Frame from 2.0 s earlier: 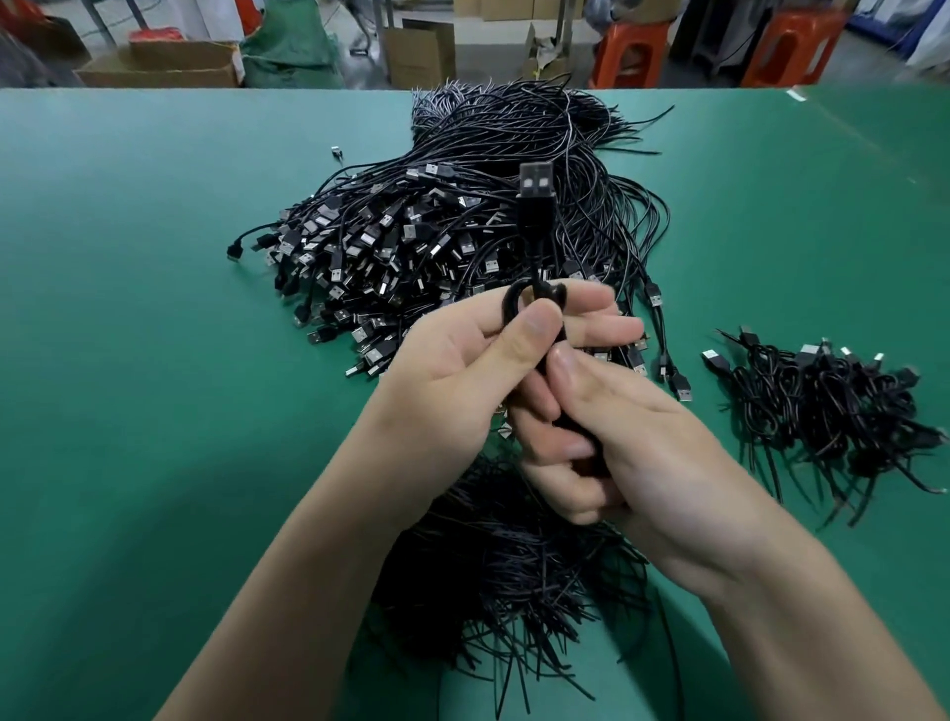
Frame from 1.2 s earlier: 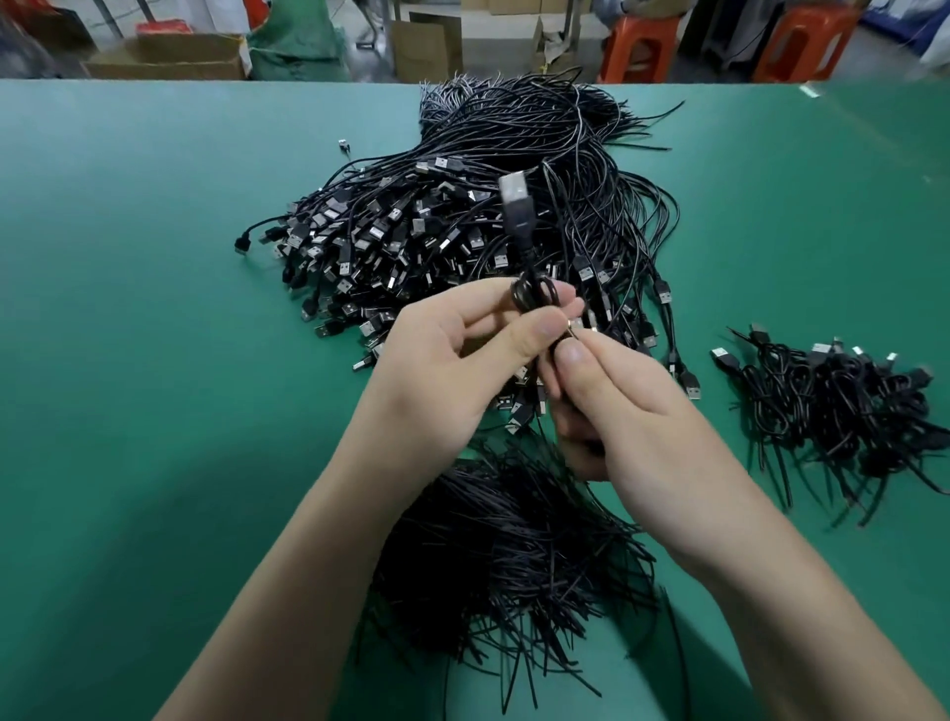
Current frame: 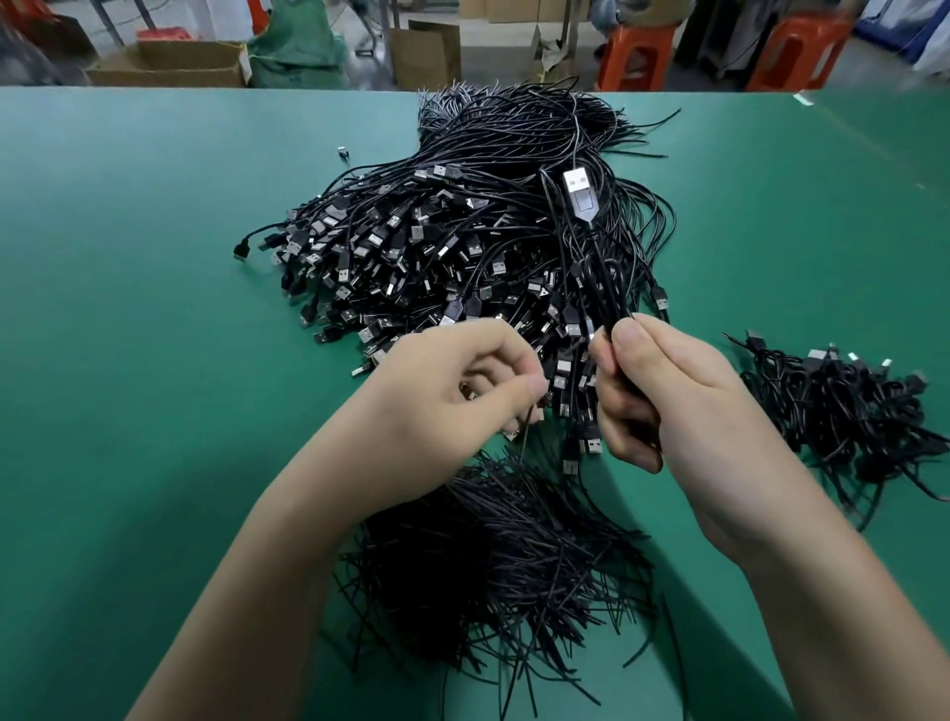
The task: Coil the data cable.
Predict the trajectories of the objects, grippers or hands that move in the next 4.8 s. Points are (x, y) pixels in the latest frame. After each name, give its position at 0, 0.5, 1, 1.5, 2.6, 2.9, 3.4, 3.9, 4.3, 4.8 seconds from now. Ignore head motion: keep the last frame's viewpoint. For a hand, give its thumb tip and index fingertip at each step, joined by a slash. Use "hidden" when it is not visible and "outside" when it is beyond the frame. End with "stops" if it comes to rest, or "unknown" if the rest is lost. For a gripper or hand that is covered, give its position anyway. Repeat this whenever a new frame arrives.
black USB data cable: (616, 339) (594, 336) (587, 340) (585, 359) (587, 367) (580, 368) (597, 344) (606, 360) (584, 333) (571, 338)
black twist tie: (528, 416) (569, 330) (578, 340) (587, 352) (590, 349) (583, 351) (608, 332) (612, 342) (592, 331) (572, 340)
left hand: (531, 388)/(534, 402) (549, 333)/(574, 343) (566, 345)/(586, 351) (576, 341)/(586, 381) (594, 346)/(615, 400) (585, 342)/(603, 405) (596, 342)/(605, 368) (574, 338)/(588, 342) (553, 349)/(532, 273) (598, 403)/(596, 356)
right hand: (617, 321)/(612, 383) (592, 331)/(590, 395) (584, 333)/(585, 403) (580, 359)/(577, 439) (595, 334)/(604, 352) (588, 336)/(592, 341) (620, 317)/(629, 343) (608, 326)/(622, 347) (607, 325)/(611, 350) (583, 334)/(591, 353)

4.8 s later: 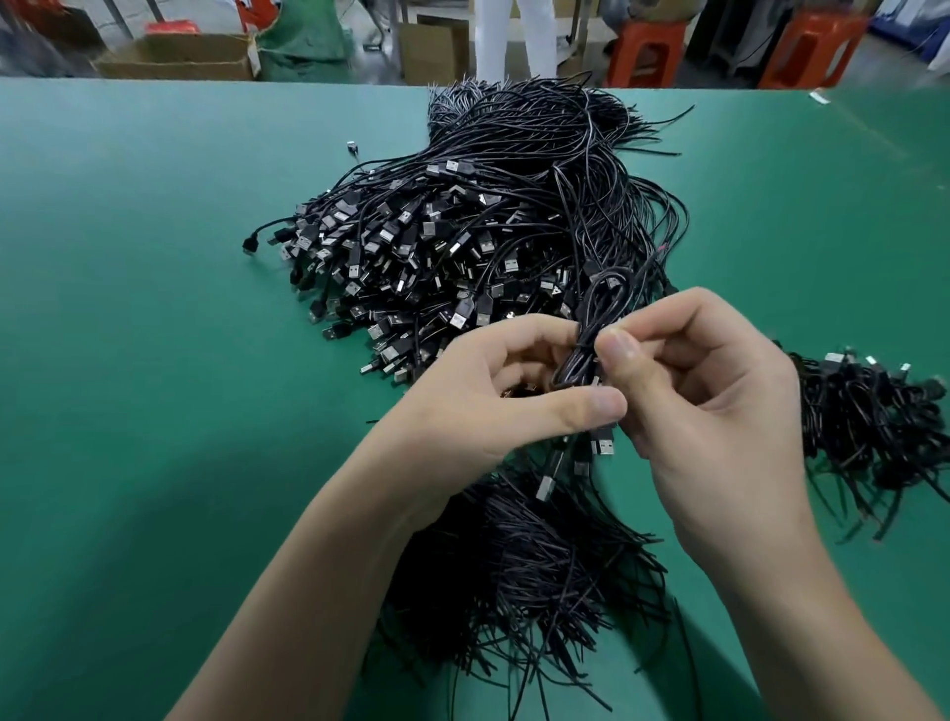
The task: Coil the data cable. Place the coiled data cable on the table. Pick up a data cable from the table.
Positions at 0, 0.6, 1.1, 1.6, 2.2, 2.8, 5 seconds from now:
black USB data cable: (589, 339) (615, 336) (596, 360) (609, 369) (594, 354) (630, 397) (738, 398)
black twist tie: (591, 340) (620, 345) (601, 350) (601, 353) (599, 357) hidden hidden
left hand: (617, 405)/(613, 357) (568, 341)/(599, 337) (591, 371)/(567, 317) (583, 376)/(623, 332) (595, 384)/(591, 313) (579, 376)/(618, 362) (586, 357)/(546, 395)
right hand: (602, 335)/(610, 354) (626, 337)/(641, 353) (619, 338)/(619, 356) (613, 366)/(620, 365) (615, 355)/(612, 364) (622, 357)/(605, 357) (545, 454)/(539, 564)

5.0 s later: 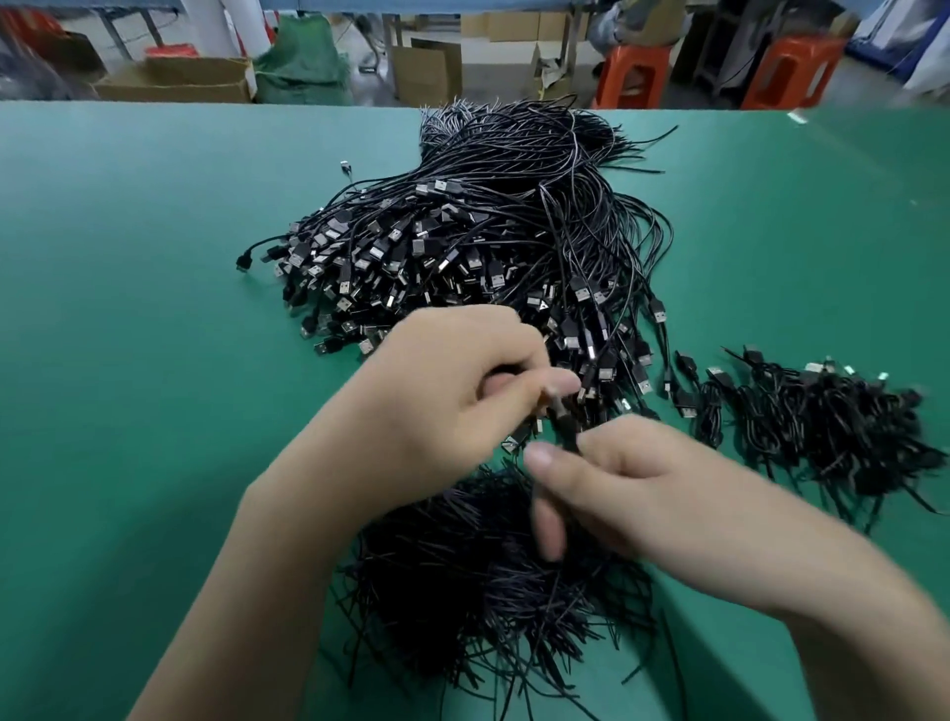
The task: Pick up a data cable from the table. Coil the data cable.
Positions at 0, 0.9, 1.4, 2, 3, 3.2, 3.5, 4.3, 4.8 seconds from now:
black USB data cable: (564, 424) (730, 400) (598, 402) (749, 348) (680, 375) (706, 363) (635, 415) (617, 427) (601, 418)
left hand: (566, 368)/(528, 406) (614, 413)/(600, 438) (550, 360)/(514, 421) (608, 410)/(577, 460) (633, 430)/(627, 469) (616, 439)/(603, 460) (566, 356)/(605, 337) (573, 368)/(606, 389) (552, 350)/(584, 357)
right hand: (524, 462)/(521, 572) (709, 302)/(703, 440) (568, 368)/(537, 449) (765, 254)/(752, 305) (696, 295)/(615, 304) (705, 281)/(677, 319) (611, 339)/(612, 422) (587, 409)/(596, 466) (586, 377)/(540, 400)

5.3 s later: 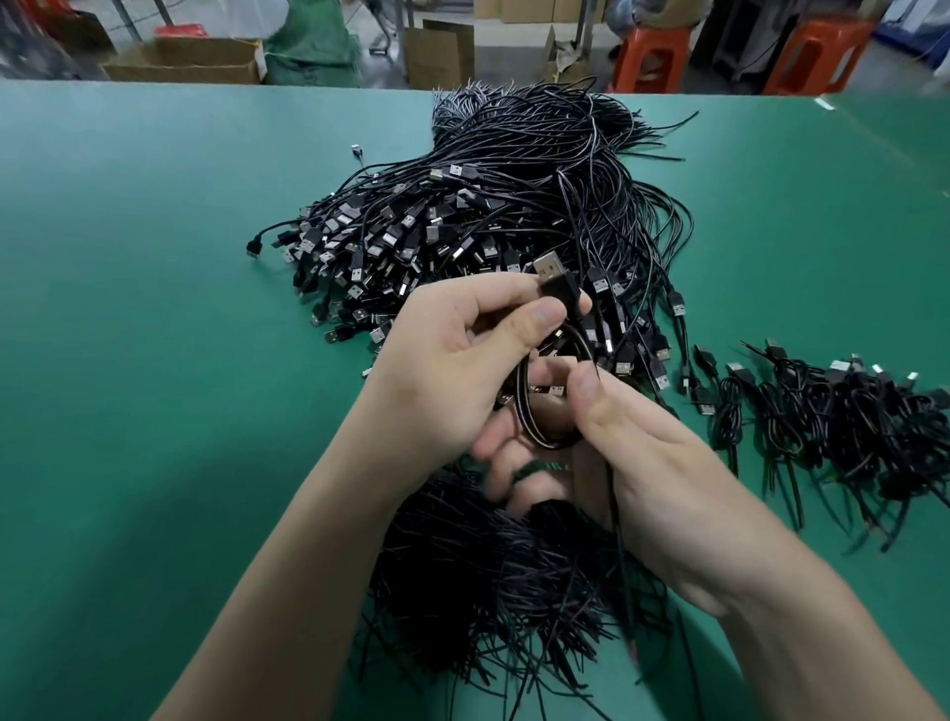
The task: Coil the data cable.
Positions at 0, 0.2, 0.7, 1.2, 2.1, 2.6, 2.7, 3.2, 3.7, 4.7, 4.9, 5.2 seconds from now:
black USB data cable: (558, 387) (581, 385) (613, 345) (596, 352) (601, 364) (588, 371) (585, 368) (607, 349) (613, 348) (609, 343) (617, 342) (618, 345)
black twist tie: hidden hidden hidden hidden hidden hidden hidden hidden (492, 447) (564, 345) (589, 345) (578, 336)
left hand: (547, 307)/(572, 325) (559, 313)/(597, 320) (652, 343)/(654, 332) (604, 321)/(631, 321) (587, 316)/(617, 289) (580, 316)/(600, 328) (576, 314)/(600, 325) (490, 486)/(490, 482) (490, 445)/(479, 455) (550, 344)/(580, 333) (575, 356)/(600, 382) (565, 338)/(606, 347)
right hand: (570, 364)/(502, 397) (567, 367)/(539, 436) (607, 364)/(572, 338) (579, 363)/(540, 369) (592, 357)/(589, 417) (585, 350)/(556, 403) (586, 354)/(556, 404) (606, 354)/(600, 413) (612, 353)/(603, 410) (612, 342)/(584, 399) stops

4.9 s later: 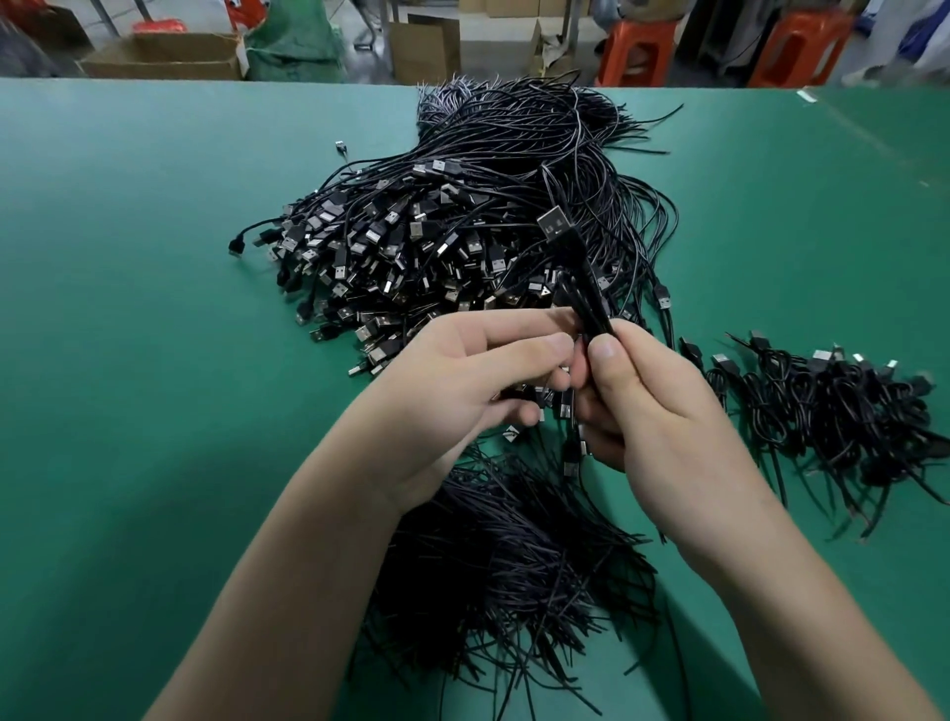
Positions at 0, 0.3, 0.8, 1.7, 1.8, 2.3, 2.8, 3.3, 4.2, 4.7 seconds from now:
black USB data cable: (598, 336) (599, 339) (623, 329) (606, 337) (602, 337) (585, 367) (615, 340) (583, 355) (600, 339) (595, 356)
black twist tie: (572, 339) (559, 330) (582, 335) (587, 337) (589, 355) (589, 371) (611, 350) (597, 368) (612, 345) (599, 354)
left hand: (558, 351)/(583, 376) (547, 332)/(587, 341) (554, 347)/(603, 313) (573, 333)/(595, 358) (576, 341)/(598, 365) (593, 336)/(619, 347) (603, 328)/(642, 311) (571, 329)/(630, 326) (585, 319)/(627, 356) (584, 331)/(585, 396)
right hand: (597, 335)/(572, 391) (597, 333)/(574, 394) (614, 324)/(605, 377) (598, 328)/(590, 392) (599, 330)/(593, 397) (583, 349)/(566, 448) (616, 312)/(636, 403) (580, 353)/(615, 448) (598, 337)/(622, 323) (600, 343)/(616, 354)

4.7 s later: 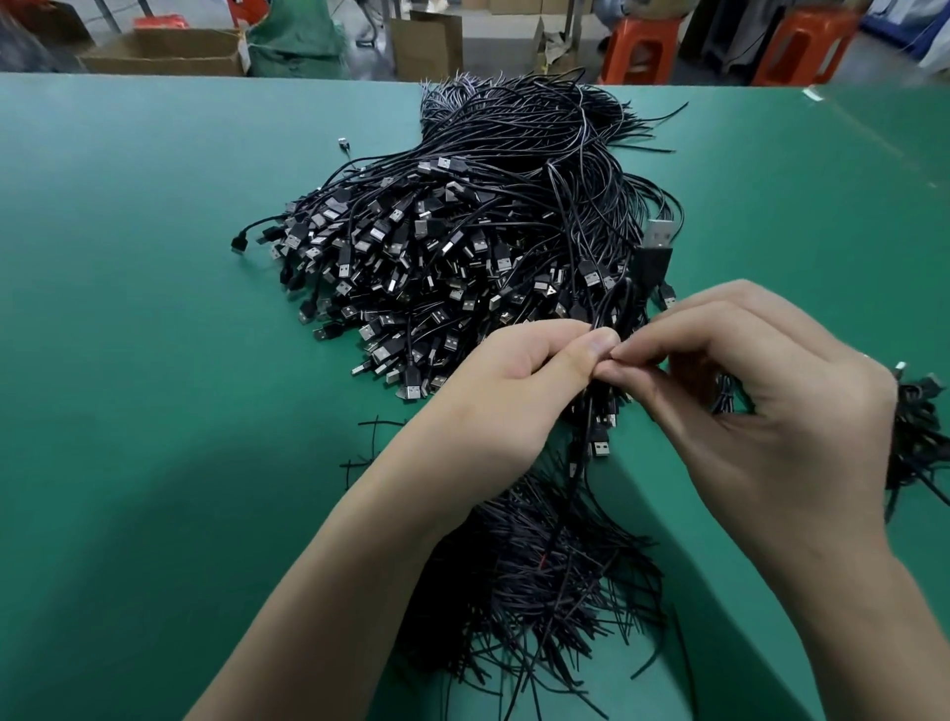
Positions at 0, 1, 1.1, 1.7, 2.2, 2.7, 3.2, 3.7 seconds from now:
black USB data cable: (606, 357) (618, 340) (609, 331) (635, 360) (611, 357) (618, 366) (624, 333) (615, 366)
black twist tie: (610, 355) (631, 328) (623, 332) (621, 336) (620, 339) (631, 351) (633, 348) (624, 356)
left hand: (594, 331)/(595, 397) (596, 317)/(629, 340) (613, 351)/(599, 302) (594, 291)/(643, 351) (610, 374)/(619, 328) (586, 333)/(620, 359) (608, 365)/(624, 298) (607, 366)/(614, 376)
right hand: (612, 344)/(627, 356) (637, 333)/(645, 341) (630, 337)/(639, 346) (638, 345)/(648, 335) (636, 331)/(652, 344) (639, 341)/(656, 347) (627, 343)/(623, 334) (627, 346)/(640, 354)

